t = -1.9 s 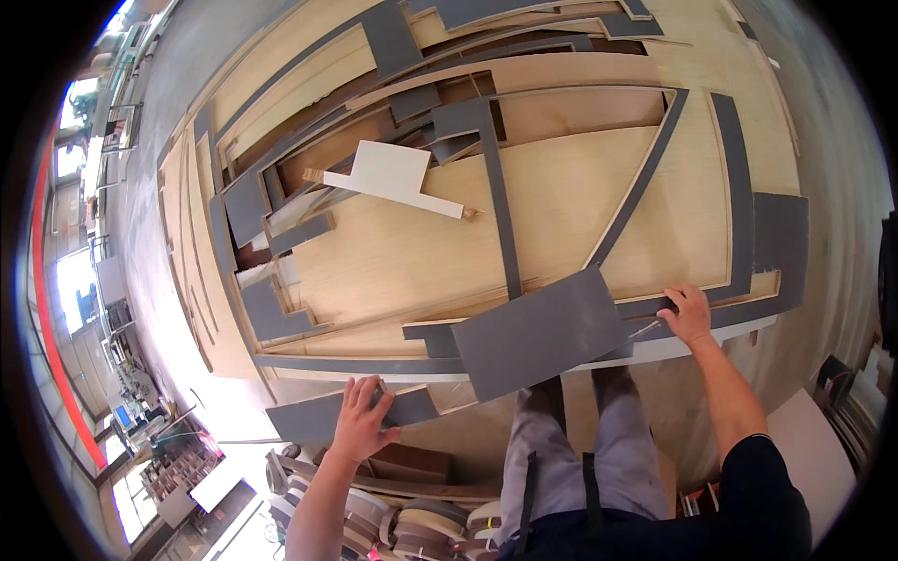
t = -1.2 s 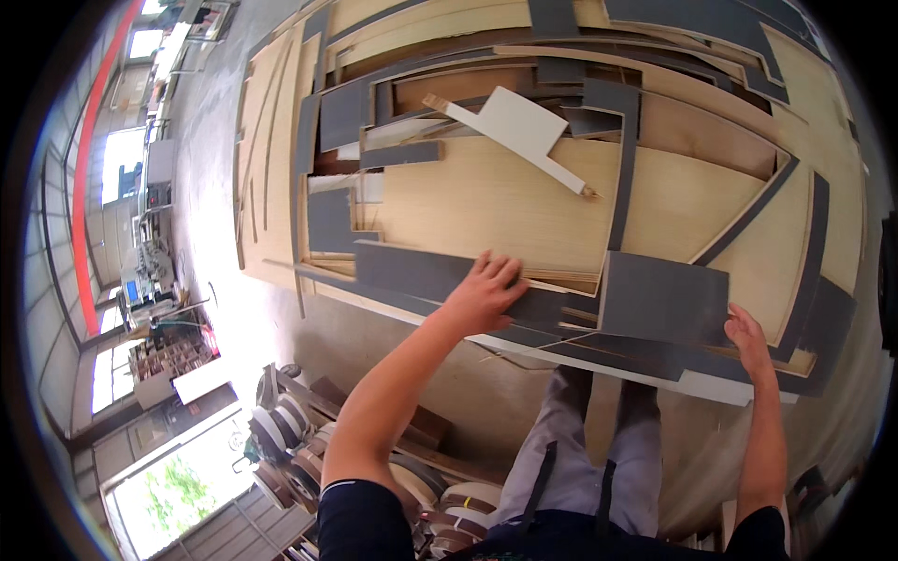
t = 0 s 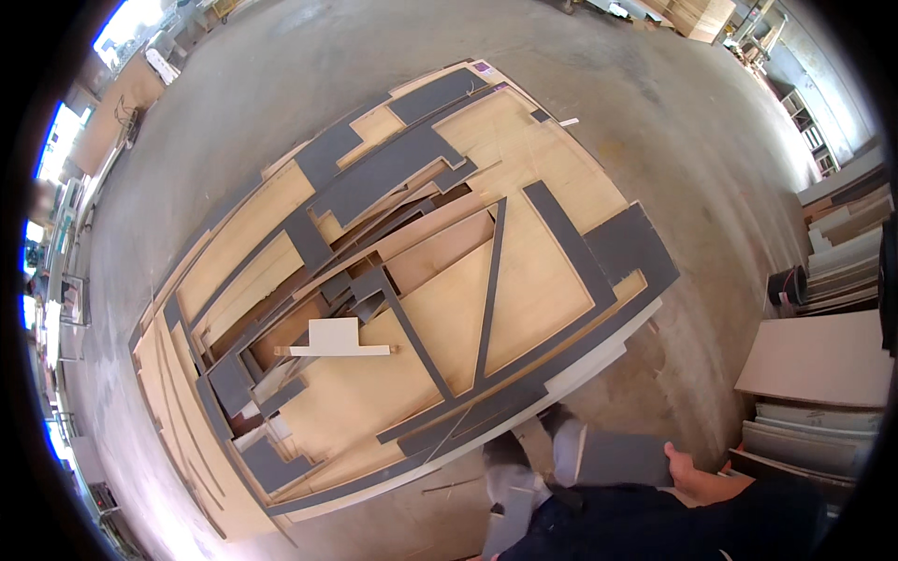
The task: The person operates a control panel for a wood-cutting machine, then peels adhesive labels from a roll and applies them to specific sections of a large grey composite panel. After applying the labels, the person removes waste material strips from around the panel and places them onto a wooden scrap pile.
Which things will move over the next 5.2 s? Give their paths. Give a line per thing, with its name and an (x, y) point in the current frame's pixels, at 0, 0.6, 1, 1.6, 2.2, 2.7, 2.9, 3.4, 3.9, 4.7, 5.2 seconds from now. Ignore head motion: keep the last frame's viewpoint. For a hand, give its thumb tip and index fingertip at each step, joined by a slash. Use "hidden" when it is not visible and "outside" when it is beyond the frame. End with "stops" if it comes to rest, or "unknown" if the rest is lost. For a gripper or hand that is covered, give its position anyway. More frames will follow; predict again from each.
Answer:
long notched grey offcut: (508, 526) (470, 469) (529, 410) (533, 225) (508, 191) (494, 190) (499, 196) (512, 194) (499, 171) (525, 164) (503, 237)
rectangular grey offcut: (622, 459) (593, 212) (566, 171) stops
left hand: (496, 557)/(495, 560) (493, 480)/(470, 491) (546, 397)/(530, 413) (541, 252)/(525, 254) (573, 440)/(563, 449) (579, 434)/(566, 440) (576, 438)/(563, 444) (574, 438)/(561, 444) (573, 421)/(559, 426) (586, 406)/(573, 411) (585, 433)/(574, 438)
right hand: (670, 438)/(670, 445) (624, 236)/(616, 243) (590, 224)/(597, 206) (562, 245)/(557, 241) (535, 243)/(528, 217) (525, 243)/(512, 224) (534, 249)/(524, 228) (549, 246)/(534, 227) (526, 214)/(527, 197) (568, 192)/(572, 197) (567, 266)/(572, 268)

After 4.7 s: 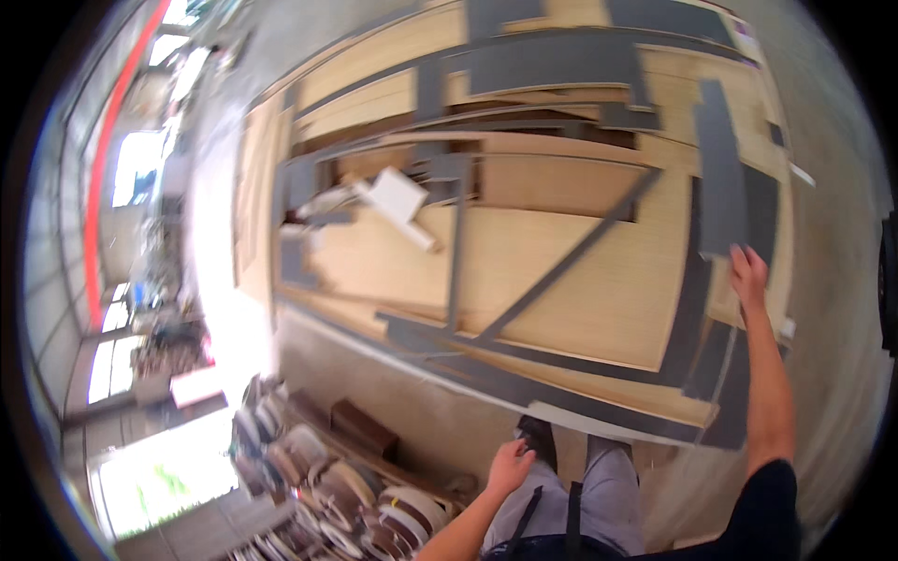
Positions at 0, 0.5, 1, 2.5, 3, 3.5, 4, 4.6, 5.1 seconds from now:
long notched grey offcut: (720, 171) (621, 232) (391, 318) (265, 180) stops
white T-shaped offcut: (396, 199) (396, 199) (396, 199) (396, 199) (396, 199) (396, 199) (396, 199) (386, 204) (357, 258)
left hand: (532, 455)/(522, 444) (505, 470)/(498, 461) (374, 447)/(376, 440) (256, 414)/(263, 415) (256, 418)/(261, 416) (260, 400)/(266, 399) (266, 401)/(271, 398) (261, 383)/(266, 385) (262, 378)/(269, 381)
right hand: (735, 252)/(734, 261) (646, 336)/(650, 341) (395, 382)/(406, 385) (282, 340)/(293, 343) (276, 330)/(276, 332) (298, 354)/(307, 349) (360, 245)/(367, 226) (376, 213)/(376, 207) (348, 230)/(350, 211)

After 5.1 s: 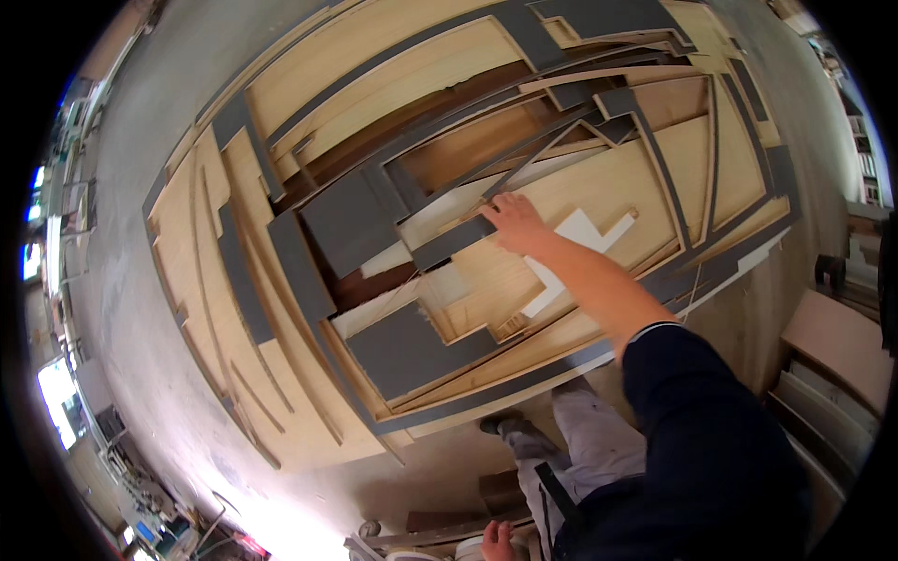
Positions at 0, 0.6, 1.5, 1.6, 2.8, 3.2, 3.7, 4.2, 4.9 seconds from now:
tan board with thin arm: (666, 95) (666, 95) (660, 82) (660, 80) (662, 44) (591, 99) (533, 372) (459, 335) (388, 100)
short grey strip offcut: (453, 243) (460, 254) (474, 239) stops
left hand: (504, 524)/(500, 521) (495, 519)/(488, 513) (495, 493)/(488, 490) (491, 490)/(485, 487) (497, 475)/(496, 473) (491, 459)/(480, 451) (453, 462)/(455, 449) (388, 446)/(387, 433) (430, 331)/(376, 320)
right hand: (498, 237)/(488, 210) (504, 252)/(500, 225) (552, 121)/(559, 111) (549, 112)/(560, 102) outside (802, 73)/(805, 76) (716, 271)/(709, 280) (628, 306)/(613, 310) (427, 80)/(429, 81)

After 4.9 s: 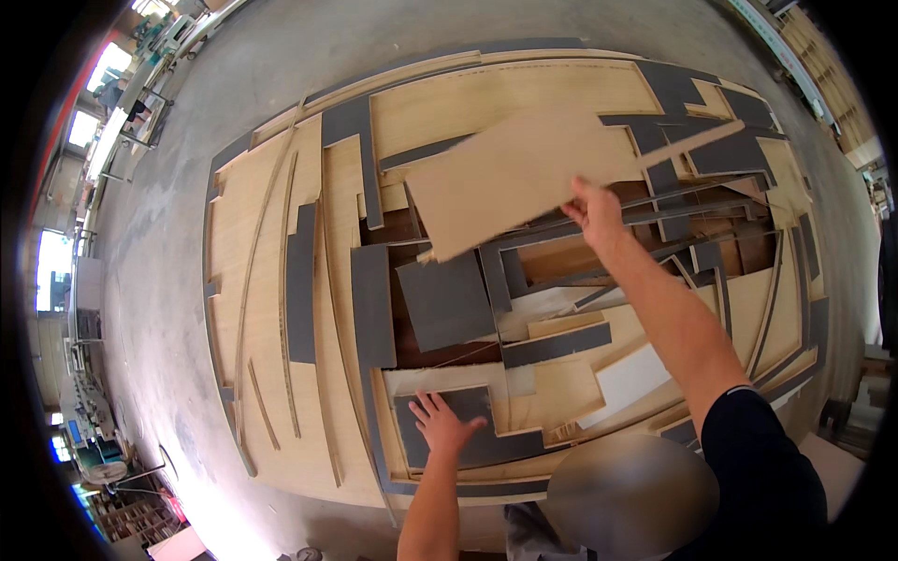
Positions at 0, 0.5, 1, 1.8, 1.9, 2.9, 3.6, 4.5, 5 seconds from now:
tan board with thin arm: (516, 175) (454, 100) (454, 100) (454, 100) (454, 100) (454, 100) hidden hidden hidden
right hand: (576, 179)/(575, 179) (514, 168)/(513, 178) (592, 383)/(593, 362) outside/(545, 560) outside (232, 518)/(234, 510) (200, 453)/(206, 450) (135, 340)/(138, 340) (100, 283)/(102, 283)

